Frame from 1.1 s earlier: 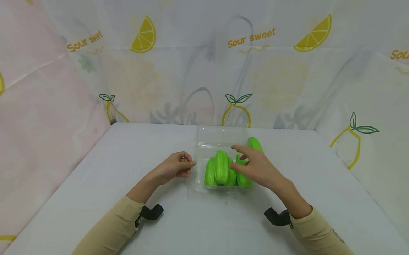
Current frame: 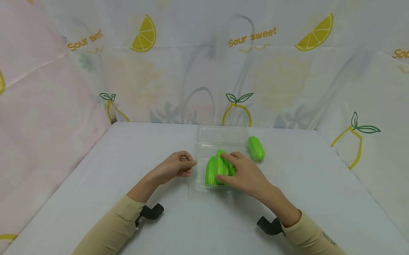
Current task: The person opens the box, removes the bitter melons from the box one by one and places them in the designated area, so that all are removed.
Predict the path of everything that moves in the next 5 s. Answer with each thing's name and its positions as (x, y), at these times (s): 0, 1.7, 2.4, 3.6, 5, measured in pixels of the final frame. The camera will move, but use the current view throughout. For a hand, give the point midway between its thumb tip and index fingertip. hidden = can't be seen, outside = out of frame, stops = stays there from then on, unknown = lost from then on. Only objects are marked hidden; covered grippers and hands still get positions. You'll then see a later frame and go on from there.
green bitter melon: (222, 166) (224, 164) (232, 152) (252, 139) (268, 142)
right hand: (215, 167) (219, 162) (229, 153) (252, 140) (268, 142)

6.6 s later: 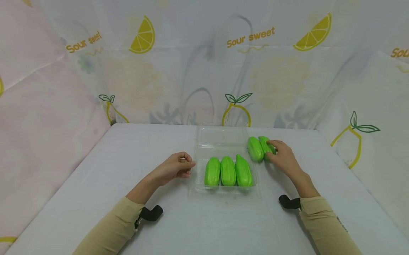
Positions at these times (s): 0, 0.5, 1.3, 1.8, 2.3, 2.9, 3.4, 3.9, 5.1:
green bitter melon: (243, 171) (243, 171) (243, 171) (243, 171) (243, 171) (242, 171) (242, 171) (242, 170) (243, 152)
right hand: (265, 148) (267, 145) (257, 142) (245, 150) (236, 163) (233, 173) (234, 172) (235, 169) (239, 156)

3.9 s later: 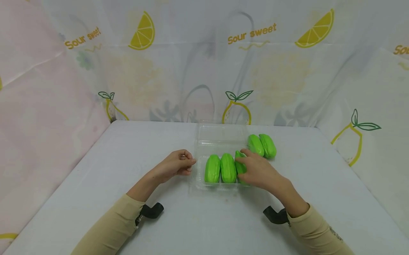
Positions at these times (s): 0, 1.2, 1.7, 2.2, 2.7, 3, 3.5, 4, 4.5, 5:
green bitter melon: (242, 168) (243, 150) (249, 143) (257, 138) (264, 134) (267, 133) (274, 132) (279, 135) (281, 140) (281, 141)
right hand: (235, 167) (240, 154) (246, 148) (255, 141) (262, 137) (265, 135) (272, 134) (277, 137) (278, 141) (279, 142)

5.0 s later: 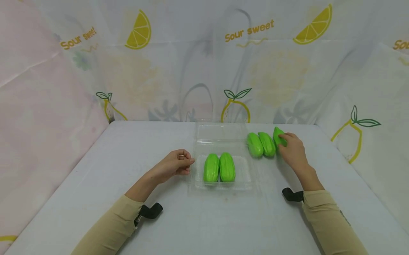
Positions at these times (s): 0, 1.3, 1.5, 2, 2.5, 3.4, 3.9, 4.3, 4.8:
right hand: (278, 140) (278, 140) (278, 140) (278, 138) (269, 137) (249, 143) (241, 151) (235, 155) (226, 163)

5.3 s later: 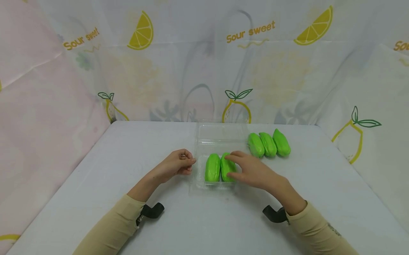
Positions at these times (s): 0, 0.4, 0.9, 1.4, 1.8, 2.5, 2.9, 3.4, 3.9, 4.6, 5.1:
green bitter melon: (228, 168) (228, 168) (229, 168) (229, 168) (229, 167) (231, 167) (231, 167) (232, 167) (233, 166) (236, 162) (242, 155)
right hand: (223, 167) (222, 169) (221, 170) (222, 170) (222, 169) (223, 168) (223, 167) (224, 167) (225, 166) (228, 161) (235, 153)

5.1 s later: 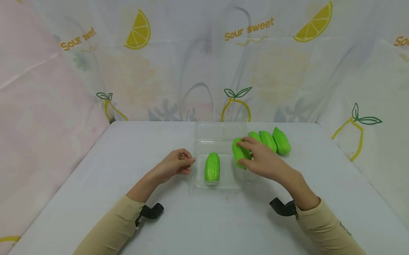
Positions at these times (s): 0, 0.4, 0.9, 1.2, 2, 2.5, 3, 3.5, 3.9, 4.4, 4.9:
green bitter melon: (241, 154) (247, 148) (253, 144) (257, 141) (271, 134) (279, 132) (286, 132) (291, 133) (295, 135) (296, 139) (296, 140)
right hand: (234, 152) (240, 146) (247, 142) (252, 139) (267, 133) (275, 131) (281, 129) (287, 130) (290, 133) (291, 137) (291, 139)

